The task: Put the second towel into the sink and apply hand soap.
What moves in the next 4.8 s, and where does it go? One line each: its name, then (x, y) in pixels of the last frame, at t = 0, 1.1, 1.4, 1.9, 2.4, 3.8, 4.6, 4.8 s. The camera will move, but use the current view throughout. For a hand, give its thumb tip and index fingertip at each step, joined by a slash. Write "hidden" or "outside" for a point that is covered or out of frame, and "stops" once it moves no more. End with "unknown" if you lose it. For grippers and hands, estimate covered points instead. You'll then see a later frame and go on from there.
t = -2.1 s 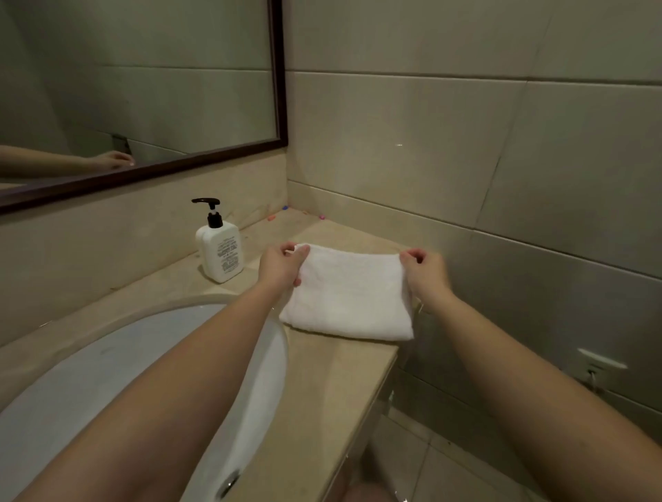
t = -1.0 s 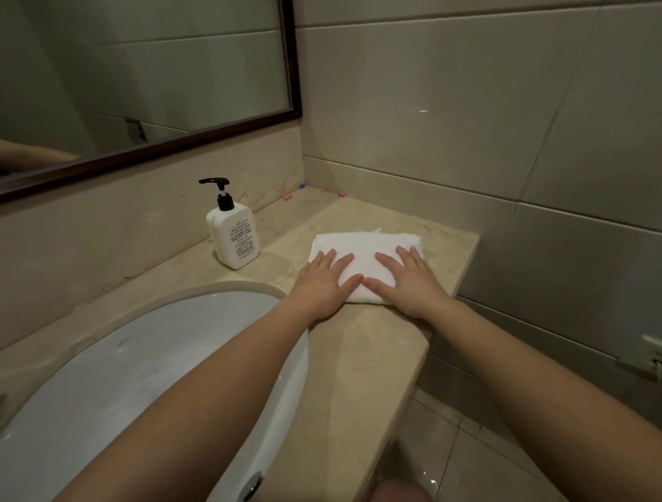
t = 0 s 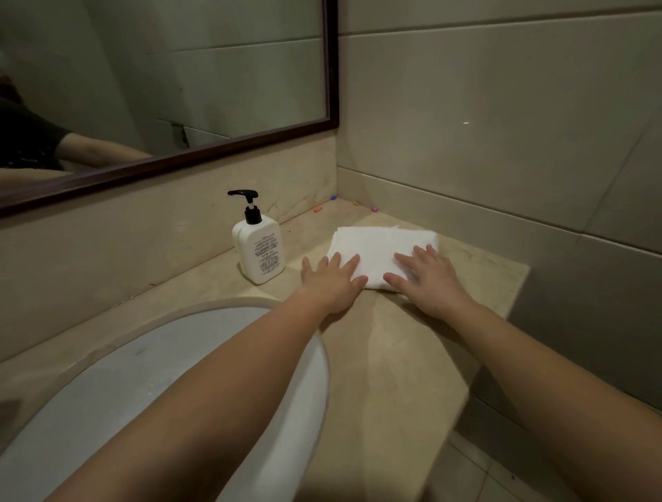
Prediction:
white towel with blue flower logo: hidden hidden hidden hidden hidden outside (89, 455) (146, 373)
left hand: (363, 274)/(354, 253) outside unknown

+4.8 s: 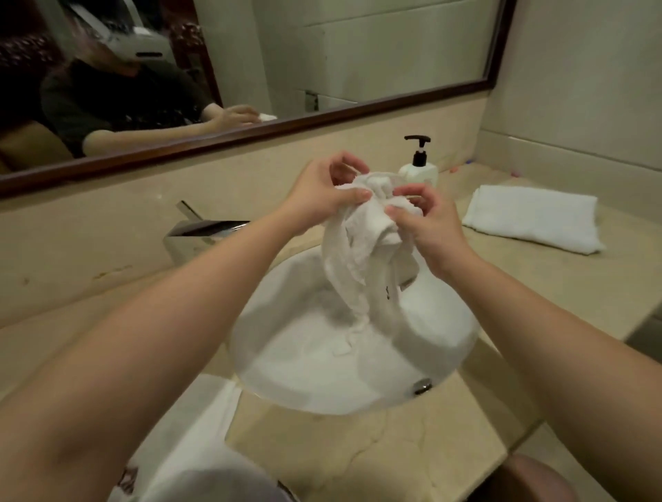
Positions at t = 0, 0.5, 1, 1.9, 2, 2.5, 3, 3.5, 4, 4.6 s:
white towel with blue flower logo: (367, 248) (338, 311) (334, 319) (342, 335) stops
white soap pump bottle: (418, 176) (418, 176) (418, 176) (418, 176) (417, 187) (415, 191) (393, 244) (360, 289) (359, 297) (361, 280)
left hand: (369, 198)/(365, 177) (324, 273)/(322, 257) (313, 282)/(312, 274) (408, 198)/(397, 192) (418, 190)/(398, 180) (415, 190)/(400, 183) (390, 236)/(375, 233) (357, 283)/(339, 277) (352, 287)/(340, 284) (355, 271)/(343, 264)
right hand: (386, 210)/(394, 196) (349, 275)/(346, 263) (348, 271)/(343, 267) (440, 188)/(446, 187) (438, 181)/(446, 177) (427, 184)/(426, 177) (394, 232)/(411, 187) (361, 273)/(355, 212) (359, 278)/(348, 230) (362, 263)/(366, 209)

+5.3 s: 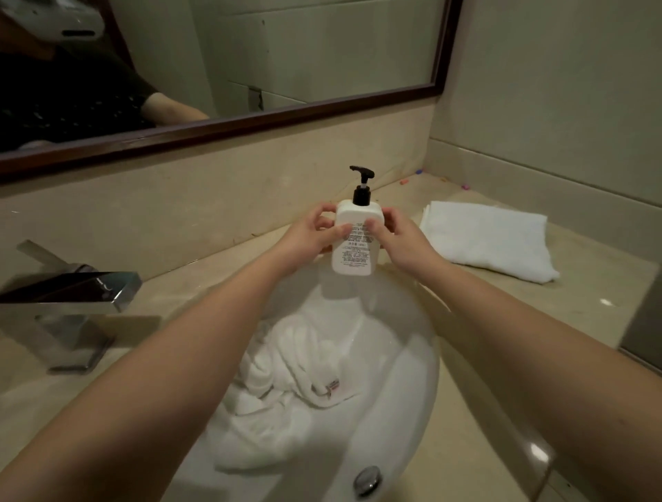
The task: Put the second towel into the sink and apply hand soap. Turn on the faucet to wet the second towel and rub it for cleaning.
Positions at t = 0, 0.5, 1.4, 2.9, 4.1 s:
white soap pump bottle: (357, 236) (358, 215) stops
chrome faucet lever: (42, 256) (42, 256) (42, 256) (43, 252) (58, 251)
left hand: (349, 231)/(342, 216) (349, 214)/(344, 199) (242, 342)/(235, 310) (151, 361)/(140, 342) (247, 364)/(241, 341)
right hand: (367, 219)/(369, 212) (366, 203)/(370, 195) (296, 302)/(307, 275) (58, 261)/(117, 258) (254, 343)/(268, 337)

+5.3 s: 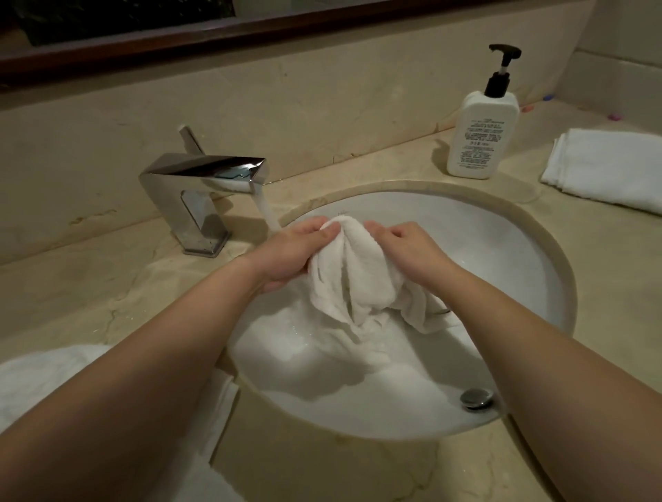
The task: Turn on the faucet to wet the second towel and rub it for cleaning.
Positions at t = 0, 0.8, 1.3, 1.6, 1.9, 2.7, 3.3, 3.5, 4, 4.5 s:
white towel with blue flower logo: (360, 285) (360, 282) (369, 276) (356, 278) (359, 286) (346, 286) (323, 281) (322, 277) (328, 292) (323, 279)
left hand: (338, 225)/(345, 238) (343, 233)/(347, 225) (343, 242)/(330, 258) (333, 203)/(330, 220) (352, 214)/(341, 237) (320, 256)/(302, 268) (251, 226)/(258, 223) (245, 220)/(247, 225) (295, 237)/(306, 239) (281, 231)/(281, 241)
right hand: (363, 217)/(375, 249) (360, 198)/(365, 242) (372, 202)/(374, 214) (346, 220)/(347, 228) (345, 213)/(355, 232) (346, 201)/(357, 231) (326, 224)/(344, 240) (330, 205)/(371, 224) (299, 204)/(289, 233) (306, 197)/(312, 220)

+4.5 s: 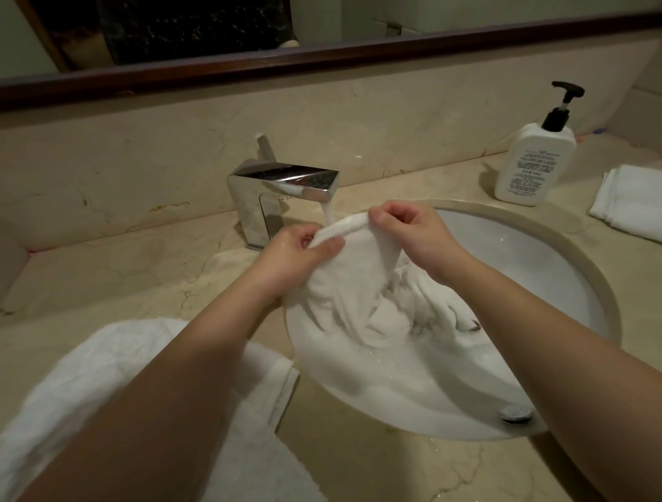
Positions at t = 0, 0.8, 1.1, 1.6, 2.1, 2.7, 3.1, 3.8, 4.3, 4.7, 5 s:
white towel with blue flower logo: (370, 285) (357, 287) (360, 285) (354, 266) (332, 260) (358, 269) (406, 281) (437, 288) (428, 282) (431, 276) (425, 274)
left hand: (343, 237)/(340, 246) (290, 218)/(295, 227) (281, 220)/(285, 230) (255, 215)/(264, 233) (245, 214)/(258, 217) (294, 203)/(307, 234) (367, 219)/(353, 248) (418, 219)/(404, 250) (395, 214)/(389, 219) (401, 191)/(407, 220) (428, 203)/(415, 219)
right hand: (369, 209)/(371, 230) (370, 249)/(399, 266) (399, 208)/(421, 230) (318, 129)/(326, 150) (276, 106)/(265, 151) (365, 206)/(368, 205) (473, 237)/(488, 253) (508, 256)/(522, 274) (482, 271)/(493, 274) (490, 204)/(470, 224) (470, 192)/(440, 217)

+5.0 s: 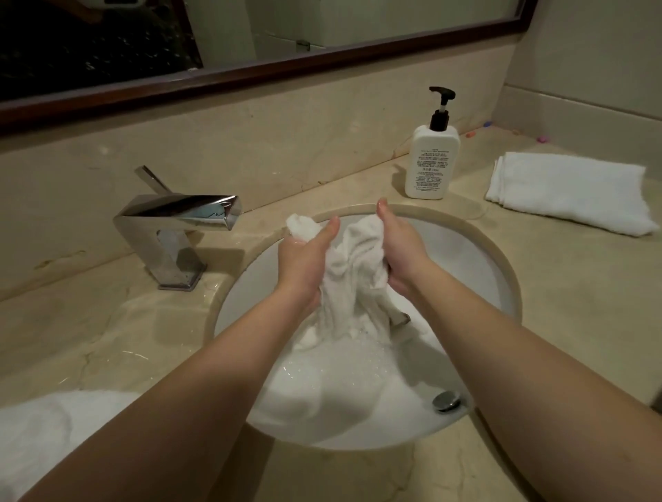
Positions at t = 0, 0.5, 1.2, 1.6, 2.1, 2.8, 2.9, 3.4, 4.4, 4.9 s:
white towel with blue flower logo: (350, 282) (340, 290) (346, 303) (344, 294) (347, 294) (351, 284) (354, 285) (331, 311) (354, 302) (354, 303)
left hand: (338, 213)/(330, 230) (328, 207)/(351, 246) (335, 229)/(357, 247) (336, 216)/(345, 237) (339, 245)/(330, 253) (345, 210)/(347, 238) (345, 220)/(347, 240) (318, 218)/(343, 246) (337, 228)/(363, 250) (336, 236)/(367, 251)
right hand: (376, 196)/(356, 223) (350, 204)/(348, 244) (353, 216)/(352, 255) (336, 230)/(357, 252) (371, 255)/(373, 253) (373, 206)/(360, 222) (378, 206)/(366, 222) (336, 219)/(340, 263) (352, 214)/(360, 261) (352, 215)/(354, 261)

